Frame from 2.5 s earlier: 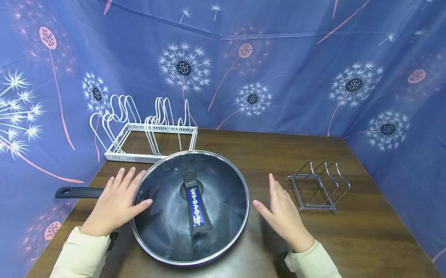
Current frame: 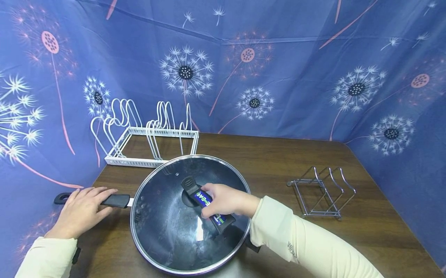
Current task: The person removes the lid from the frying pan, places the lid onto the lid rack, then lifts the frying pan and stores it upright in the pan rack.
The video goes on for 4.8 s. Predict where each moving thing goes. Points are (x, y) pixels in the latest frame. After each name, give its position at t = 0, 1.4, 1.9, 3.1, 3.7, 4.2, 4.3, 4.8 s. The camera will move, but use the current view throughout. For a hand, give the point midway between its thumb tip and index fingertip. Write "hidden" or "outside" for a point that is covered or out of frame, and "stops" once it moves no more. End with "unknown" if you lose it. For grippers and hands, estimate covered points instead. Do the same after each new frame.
glass lid with black handle: (191, 208) (191, 208) (190, 210) (192, 208) (193, 200) (201, 192) (203, 191) (223, 188)
left hand: (115, 201) (115, 202) (116, 201) (118, 206) (119, 205) (119, 206) (119, 205) (136, 193)
right hand: (205, 207) (205, 207) (208, 210) (210, 201) (215, 193) (226, 188) (229, 189) (251, 186)

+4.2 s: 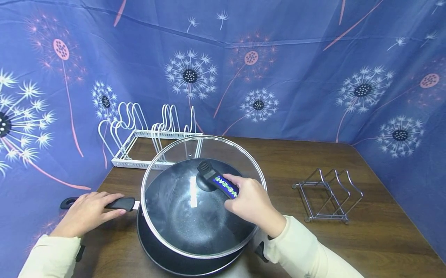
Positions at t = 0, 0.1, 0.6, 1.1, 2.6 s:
glass lid with black handle: (204, 193) (206, 193) (226, 189) (248, 179) (340, 169)
left hand: (124, 207) (125, 206) (141, 194) (169, 191) (262, 192)
right hand: (230, 190) (232, 191) (254, 188) (279, 184) (372, 189)

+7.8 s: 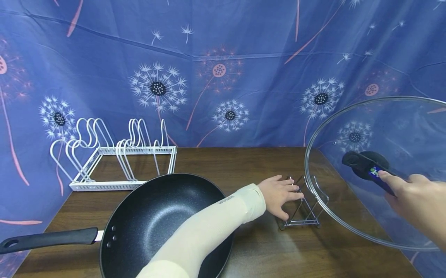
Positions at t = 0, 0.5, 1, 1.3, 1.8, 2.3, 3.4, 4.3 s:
glass lid with black handle: (378, 171) (376, 174) (372, 169) (370, 169) (368, 172) (366, 177) (368, 184) (367, 188)
right hand: (393, 178) (389, 176) (384, 177) (380, 178) (376, 181) (373, 184) (375, 188) (375, 190)

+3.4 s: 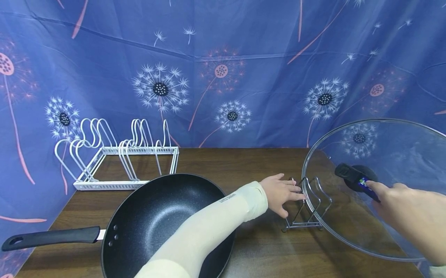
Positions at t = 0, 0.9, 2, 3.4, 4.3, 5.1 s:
glass lid with black handle: (371, 186) (371, 190) (369, 191) (366, 192) (363, 193) (362, 190)
right hand: (379, 190) (379, 192) (372, 193) (368, 199) (365, 193) (365, 194)

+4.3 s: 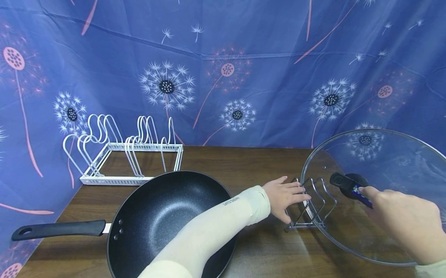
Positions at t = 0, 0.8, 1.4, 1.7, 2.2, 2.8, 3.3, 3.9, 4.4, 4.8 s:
glass lid with black handle: (369, 194) (368, 191) (366, 188) (366, 188) (365, 186) (366, 186) (367, 185) (366, 185) (356, 187) (356, 187)
left hand: (307, 212) (307, 212) (307, 211) (308, 210) (309, 212) (309, 212) (307, 209) (298, 203) (248, 183) (206, 183)
right hand: (371, 194) (372, 196) (366, 195) (366, 197) (360, 188) (355, 187) (353, 186) (353, 187) (310, 194) (266, 224)

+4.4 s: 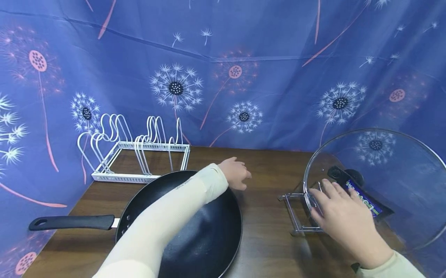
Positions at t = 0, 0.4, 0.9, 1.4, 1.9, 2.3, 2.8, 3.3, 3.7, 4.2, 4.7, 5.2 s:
black frying pan: (179, 229) (179, 229) (179, 229) (179, 229) (179, 228) (179, 227) (181, 226) (181, 227) (183, 228) (189, 228) (201, 225) (202, 224)
left hand: (253, 184) (211, 182) (152, 193) (113, 209) (106, 225) (107, 225) (107, 225) (108, 226) (109, 228) (116, 225) (131, 220) (125, 220)
right hand: (315, 196) (270, 225) (248, 231) (246, 230) (244, 234) (243, 234) (244, 233) (243, 232) (246, 232) (253, 232) (262, 229) (264, 221)

